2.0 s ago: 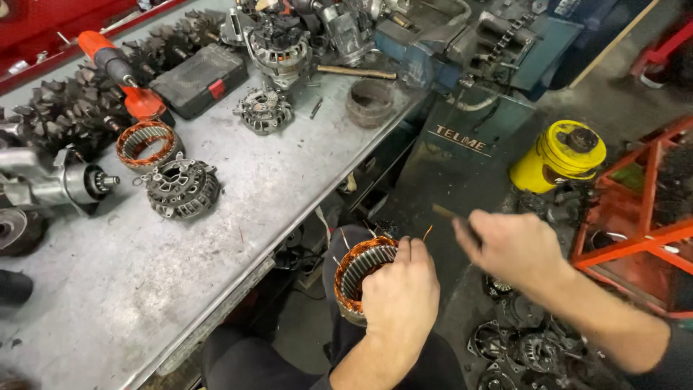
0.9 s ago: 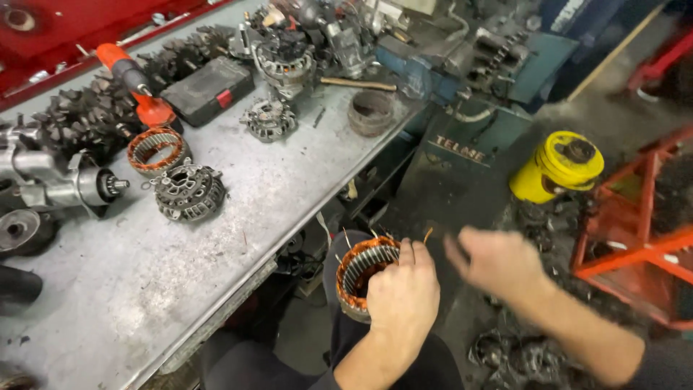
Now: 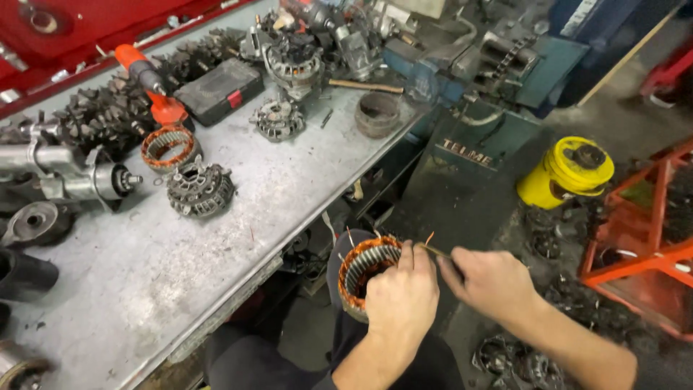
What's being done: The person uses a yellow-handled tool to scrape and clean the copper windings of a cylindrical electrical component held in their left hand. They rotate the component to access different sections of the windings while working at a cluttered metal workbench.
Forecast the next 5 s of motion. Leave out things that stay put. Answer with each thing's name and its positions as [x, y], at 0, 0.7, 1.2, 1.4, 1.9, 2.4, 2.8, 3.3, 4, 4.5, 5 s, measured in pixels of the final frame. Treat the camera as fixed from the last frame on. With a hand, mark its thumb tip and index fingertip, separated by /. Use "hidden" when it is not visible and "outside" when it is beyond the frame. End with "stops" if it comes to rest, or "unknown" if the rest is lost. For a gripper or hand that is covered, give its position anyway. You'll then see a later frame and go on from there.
copper-wound stator with protruding leads: [368, 275] [366, 276] [366, 274] [362, 273] [372, 286] [356, 288] [363, 282] [344, 278] [346, 279] [349, 278] [351, 277]
yellow scraper blade with dark grip: [445, 260] [442, 259] [439, 254] [454, 216] [408, 274] [407, 281] [407, 281] [451, 252] [418, 245] [425, 240] [438, 220]
left hand: [421, 261]/[411, 245] [422, 256]/[410, 247] [421, 255]/[408, 247] [418, 249]/[408, 244] [378, 234]/[378, 222] [374, 252]/[381, 217] [387, 239]/[372, 222] [391, 252]/[377, 233] [395, 256]/[388, 245] [399, 261]/[392, 243] [403, 255]/[394, 245]
right hand: [440, 262]/[464, 269] [436, 257]/[458, 268] [433, 256]/[453, 262] [447, 216]/[460, 231] [384, 310]/[390, 243] [383, 315]/[387, 251] [377, 304]/[396, 248] [453, 262]/[447, 263] [416, 248]/[442, 249] [421, 243]/[450, 245] [449, 215]/[437, 231]

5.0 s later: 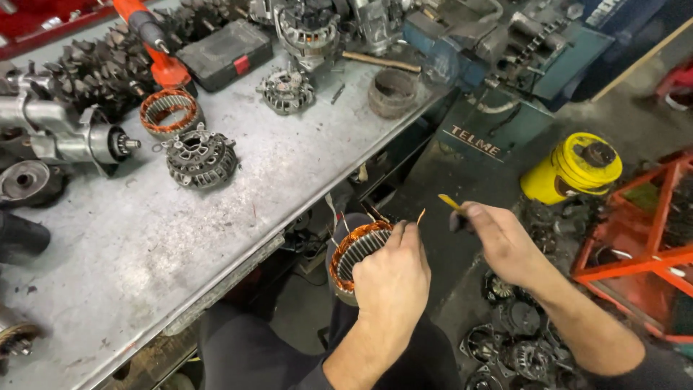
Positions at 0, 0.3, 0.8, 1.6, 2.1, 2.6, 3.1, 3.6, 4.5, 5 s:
yellow scraper blade with dark grip: [458, 210] [439, 222] [453, 212] [451, 231] [447, 244] [451, 247] [455, 238] [463, 235] [467, 205] [444, 221]
left hand: [417, 244]/[409, 232] [418, 245]/[410, 234] [418, 256]/[412, 231] [422, 254]/[415, 234] [421, 256]/[414, 234] [423, 266]/[420, 233] [430, 268]/[424, 241] [426, 238]/[419, 231] [422, 241]/[427, 235] [421, 231]/[420, 227]
right hand: [471, 207]/[455, 222] [439, 227]/[451, 227] [446, 212]/[474, 226] [443, 233]/[467, 244] [440, 244]/[467, 257] [446, 250]/[468, 262] [451, 238]/[474, 253] [448, 249]/[456, 250] [479, 214]/[463, 207] [442, 221]/[461, 227]

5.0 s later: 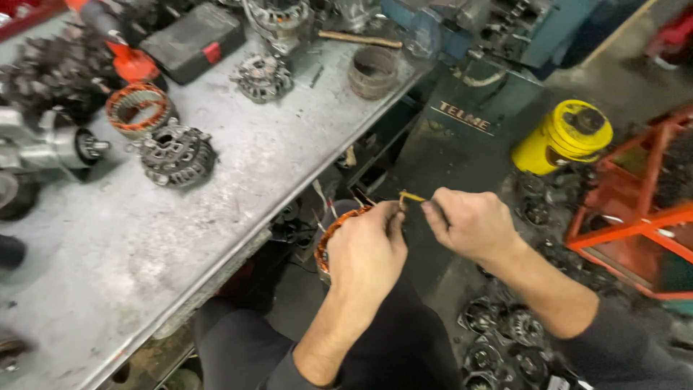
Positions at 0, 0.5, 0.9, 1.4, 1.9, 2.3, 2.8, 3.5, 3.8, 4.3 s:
copper-wound stator with protruding leads: [341, 241] [346, 233] [346, 241] [344, 240] [342, 241] [354, 249] [359, 254] [361, 258] [359, 257] [349, 255]
yellow scraper blade with dark grip: [427, 204] [452, 167] [416, 205] [420, 205] [421, 205] [429, 210] [449, 215] [469, 200] [458, 210] [406, 231]
left hand: [402, 217]/[401, 212] [405, 217]/[404, 213] [404, 224]/[400, 223] [403, 224]/[400, 217] [402, 219]/[398, 218] [411, 233]/[406, 221] [416, 247]/[412, 219] [415, 258]/[412, 228] [414, 259]/[412, 230] [360, 214]/[362, 205]
right hand: [424, 204]/[444, 209] [446, 169]/[473, 186] [416, 208]/[446, 218] [418, 208]/[442, 218] [417, 205]/[440, 212] [426, 212]/[451, 221] [448, 218]/[470, 230] [464, 202]/[485, 222] [455, 213]/[473, 228] [383, 275]/[399, 214]

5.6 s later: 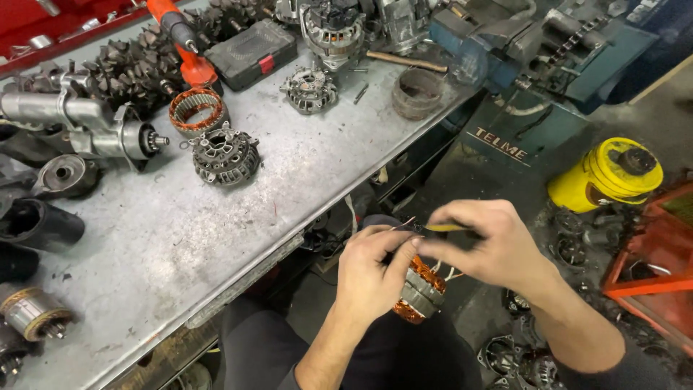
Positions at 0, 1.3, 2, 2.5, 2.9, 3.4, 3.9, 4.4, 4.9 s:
copper-wound stator with protruding leads: [414, 290] [421, 281] [350, 261] [227, 242] [202, 203] [221, 203] [209, 202] [216, 221] [224, 216]
yellow scraper blade with dark grip: [455, 229] [437, 223] [436, 188] [211, 191] [205, 171] [213, 170] [216, 162] [215, 183] [249, 186]
left hand: [419, 240]/[415, 235] [418, 244]/[420, 233] [340, 229]/[326, 235] [212, 211]/[205, 218] [173, 173]/[169, 173] [192, 178]/[184, 164] [177, 175]/[165, 167] [209, 187]/[204, 184] [207, 183]/[211, 174]
right hand: [422, 248]/[433, 224] [432, 226]/[460, 232] [437, 195]/[436, 194] [211, 195]/[222, 193] [194, 178]/[202, 172] [208, 175]/[217, 169] [199, 163]/[213, 164] [204, 194]/[212, 180] [238, 213]/[249, 191]

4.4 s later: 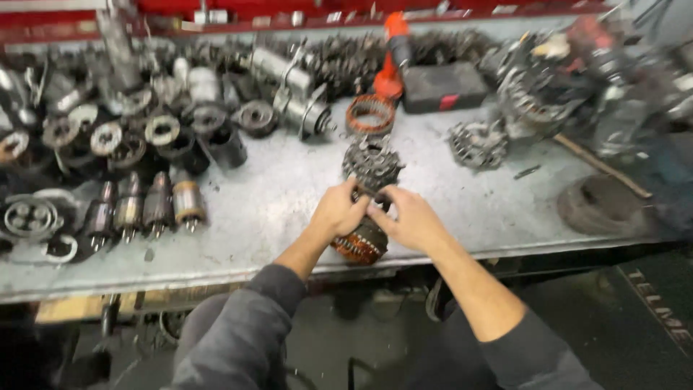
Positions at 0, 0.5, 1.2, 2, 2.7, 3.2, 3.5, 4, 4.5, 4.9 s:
copper-wound stator with protruding leads: [362, 238] [379, 246] [392, 262] [396, 263] [396, 265] [400, 272] [385, 251] [386, 254] [385, 266] [384, 257]
yellow scraper blade with dark grip: [382, 203] [421, 227] [400, 211] [417, 207] [415, 210] [404, 227] [407, 216] [414, 194] [414, 213] [409, 200]
left hand: [368, 198]/[362, 189] [381, 204]/[384, 192] [385, 217]/[386, 212] [385, 226]/[385, 218] [385, 227]/[385, 220] [394, 230]/[394, 223] [377, 223]/[376, 216] stops
right hand: [369, 211]/[377, 196] [400, 254]/[414, 229] [403, 216]/[420, 216] [413, 208]/[436, 216] [412, 214]/[432, 220] [403, 232]/[424, 233] [402, 219]/[423, 226] [410, 198]/[429, 210] [410, 216]/[425, 225] [404, 203]/[424, 213]

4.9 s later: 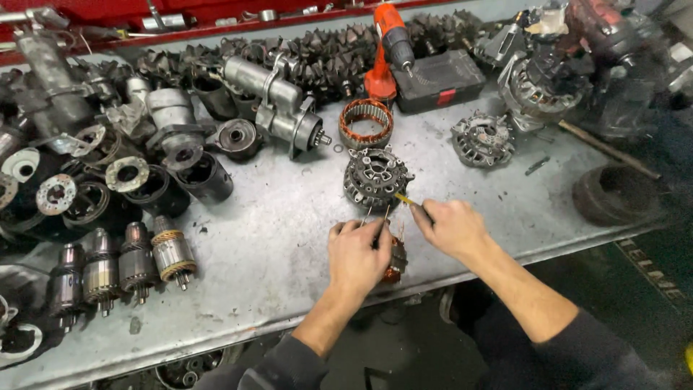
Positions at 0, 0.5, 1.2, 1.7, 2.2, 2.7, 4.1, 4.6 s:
copper-wound stator with protruding leads: [394, 260] [394, 261] [395, 258] [380, 246] [389, 242] [399, 253] stops
yellow scraper blade with dark grip: [416, 207] [415, 216] [422, 211] [408, 236] [421, 233] [408, 210] [406, 222] [409, 224]
left hand: [388, 231]/[387, 225] [389, 231]/[388, 226] [386, 225]/[384, 223] [376, 209]/[371, 199] [377, 212]/[375, 209] [391, 221]/[390, 218] [393, 229]/[393, 224] [395, 230]/[393, 227]
right hand: [411, 210]/[430, 220] [412, 220]/[428, 226] [417, 215]/[434, 223] [392, 266]/[401, 230] [410, 234]/[409, 230] [406, 213]/[425, 218] [405, 226]/[424, 231] [407, 226]/[426, 232]

